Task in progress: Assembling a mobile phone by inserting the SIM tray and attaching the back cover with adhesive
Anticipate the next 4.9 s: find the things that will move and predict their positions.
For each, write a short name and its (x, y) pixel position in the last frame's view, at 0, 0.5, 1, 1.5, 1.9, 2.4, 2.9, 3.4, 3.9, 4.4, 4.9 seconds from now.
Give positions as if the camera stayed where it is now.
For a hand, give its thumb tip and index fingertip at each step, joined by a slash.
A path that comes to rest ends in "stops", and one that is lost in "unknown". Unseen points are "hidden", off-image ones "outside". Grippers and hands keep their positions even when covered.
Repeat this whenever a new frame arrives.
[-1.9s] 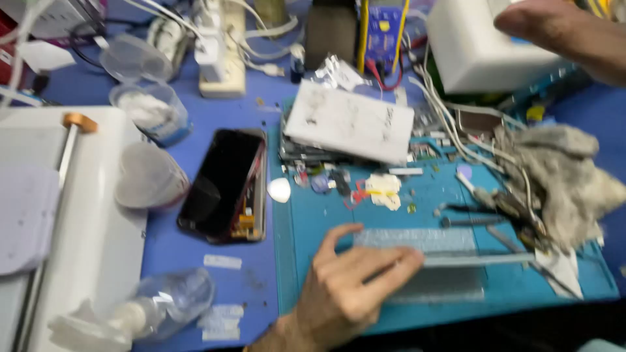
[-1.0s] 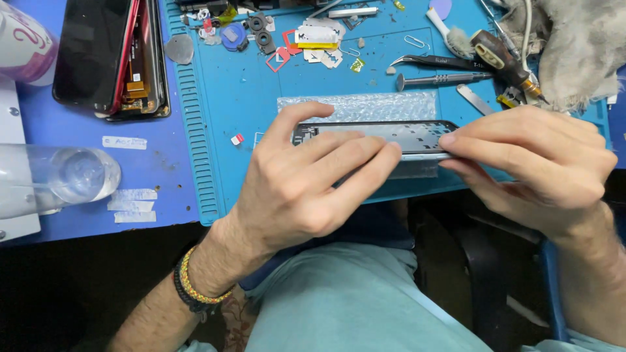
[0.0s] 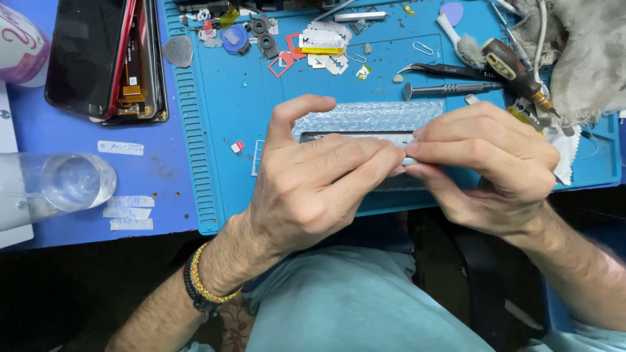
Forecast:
light blue phone body: (377, 142) (397, 140) (388, 143) (393, 150) (385, 155) (400, 144) (384, 141) (426, 145) (433, 144) (422, 144) (371, 155)
left hand: (383, 158)/(396, 158) (414, 150)/(416, 147) (448, 159)/(444, 158) (355, 164)/(351, 156) (329, 171)/(322, 165) (292, 140)/(297, 147) (429, 156)/(407, 27) (391, 170)/(387, 136) (408, 181)/(400, 122) (347, 157)/(355, 145) (341, 172)/(339, 145)
right hand: (406, 159)/(414, 151) (458, 159)/(471, 144) (454, 164)/(467, 156) (477, 171)/(487, 159) (474, 179)/(483, 159) (502, 152)/(510, 139) (439, 171)/(458, 89) (457, 164)/(480, 120) (468, 145)/(481, 129) (487, 139)/(510, 117) (399, 161)/(398, 149)

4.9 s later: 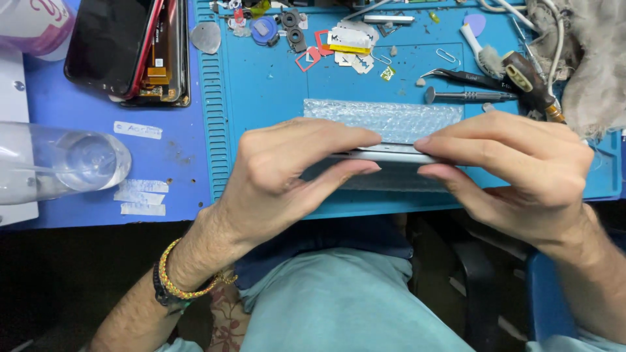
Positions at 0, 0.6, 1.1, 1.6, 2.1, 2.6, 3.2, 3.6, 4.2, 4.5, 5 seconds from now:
light blue phone body: (401, 154) (369, 152) (334, 167) (355, 162) (373, 156) (348, 155) (346, 148) (345, 167) stops
left hand: (373, 167)/(374, 140) (368, 165)/(363, 140) (334, 162)/(329, 156) (314, 186)/(319, 190) (298, 172)/(282, 142) (332, 203)/(298, 101) (249, 129)/(238, 132) (262, 139)/(248, 135) (304, 160)/(272, 141) (293, 144)/(271, 137) (289, 161)/(266, 150)
right hand: (426, 161)/(425, 149) (430, 158)/(437, 151) (435, 164)/(443, 151) (408, 187)/(411, 179) (450, 188)/(450, 171) (383, 202)/(396, 128) (385, 196)/(392, 128) (385, 197)/(393, 128) (358, 173)/(370, 135) (336, 110)/(349, 101) (380, 105)/(390, 95)

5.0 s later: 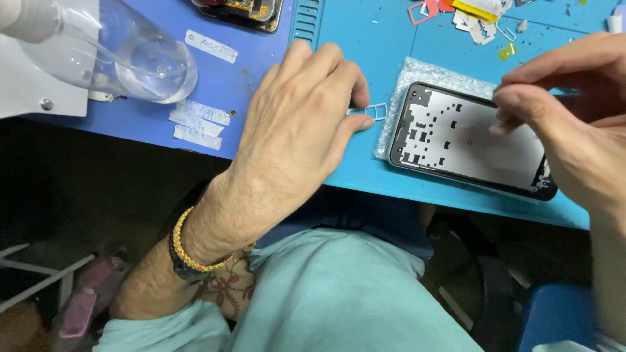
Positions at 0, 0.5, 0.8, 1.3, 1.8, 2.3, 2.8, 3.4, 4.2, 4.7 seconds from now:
light blue phone body: (474, 141) (474, 141) (474, 141) (474, 141) (474, 141) (474, 141) (474, 141) (474, 141) (496, 145) (526, 132)
SIM tray: (369, 112) (366, 106) (370, 109) (452, 127) (460, 140) (461, 126) (462, 192) (440, 227) (502, 210) (516, 208)
red and white SIM card: hidden (471, 94) (466, 100) (481, 122) (469, 139) (474, 119) (466, 169) (457, 223) (508, 192) (519, 184)
left hand: (369, 124)/(355, 104) (364, 122)/(354, 100) (363, 106)/(354, 102) (451, 109)/(472, 120) (470, 120)/(476, 139) (463, 128)/(480, 131) (491, 176)/(467, 181) (452, 223)/(441, 230) (402, 185)/(458, 105) (424, 152)/(434, 111)
right hand: (496, 86)/(514, 76) (467, 98)/(502, 76) (469, 106)/(489, 80) (481, 124)/(496, 105) (476, 144)/(484, 125) (473, 127)/(492, 102) (473, 176)/(508, 121) (455, 259)/(451, 253) (508, 228)/(524, 222) (521, 235)/(540, 223)

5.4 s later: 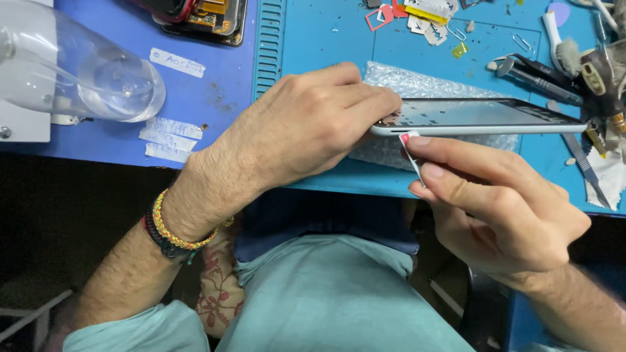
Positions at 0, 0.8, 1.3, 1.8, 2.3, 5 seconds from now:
light blue phone body: (469, 115) (460, 124) (447, 135) (430, 141) (423, 140) (447, 125)
SIM tray: (413, 160) (402, 174) (382, 184) (380, 196) hidden hidden
red and white SIM card: (408, 138) (397, 153) hidden hidden hidden hidden
left hand: (368, 110)/(380, 115) (369, 114)/(369, 126) (367, 117)/(385, 111) (369, 122)/(382, 114) (364, 116)/(382, 113) (376, 156)/(403, 82)
right hand: (424, 174)/(431, 177) (406, 195)/(419, 193) (385, 198)/(397, 197) (379, 214)/(406, 91) (375, 190)/(397, 71) outside

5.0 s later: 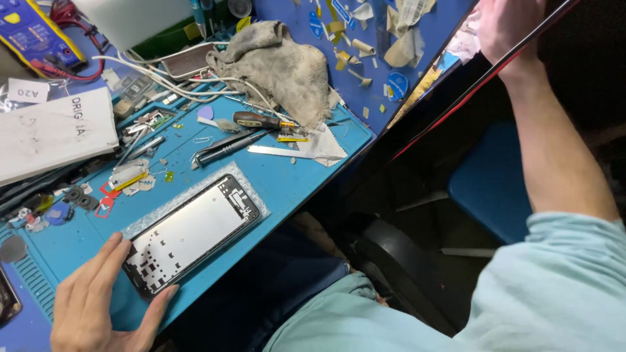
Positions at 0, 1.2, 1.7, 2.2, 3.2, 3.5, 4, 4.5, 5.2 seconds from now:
roll of masking tape: hidden (161, 300) (161, 268) (176, 263) (262, 210) (266, 197) (238, 196) (259, 192) (249, 194)
strip of masking tape: hidden hidden hidden hidden (196, 288) (189, 276) (186, 267) (195, 257) hidden
left hand: (172, 280)/(126, 241) outside/(46, 309) (117, 344)/(32, 323) (118, 335)/(75, 306) (141, 335)/(162, 318) (152, 302)/(148, 301) (160, 280)/(134, 253) (160, 291)/(162, 272) (157, 282)/(159, 265)
right hand: outside/(497, 2) (203, 344)/(184, 316) (187, 311)/(176, 295) (189, 317)/(180, 300) (230, 266)/(223, 246) (228, 251)/(217, 240) (187, 258)/(195, 238) (215, 253)/(198, 221) (207, 251)/(202, 242)

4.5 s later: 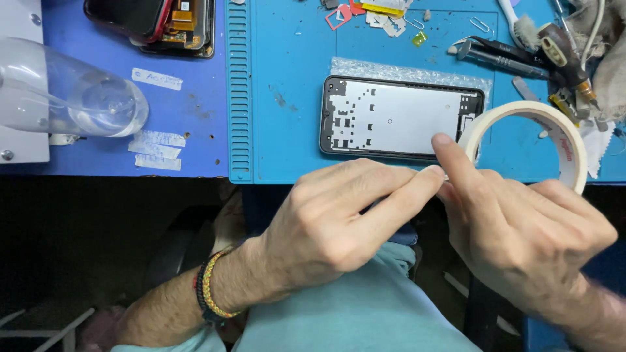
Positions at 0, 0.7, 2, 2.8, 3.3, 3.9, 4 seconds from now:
roll of masking tape: (523, 156) (534, 155) outside outside outside hidden hidden
strip of masking tape: (445, 177) hidden (461, 168) (457, 175) (453, 177) (446, 123) (427, 123)
left hand: (415, 192)/(433, 175) (443, 189)/(453, 171) (463, 181)/(478, 152) (449, 183)/(454, 127) (432, 173)/(433, 122) (385, 139)/(392, 128) (363, 130)/(379, 123)
right hand: (440, 182)/(442, 132) (466, 185)/(460, 167) (561, 105)/(583, 77) (469, 175)/(480, 134) (458, 186)/(459, 135) (456, 102)/(467, 94) (437, 102)/(444, 96)

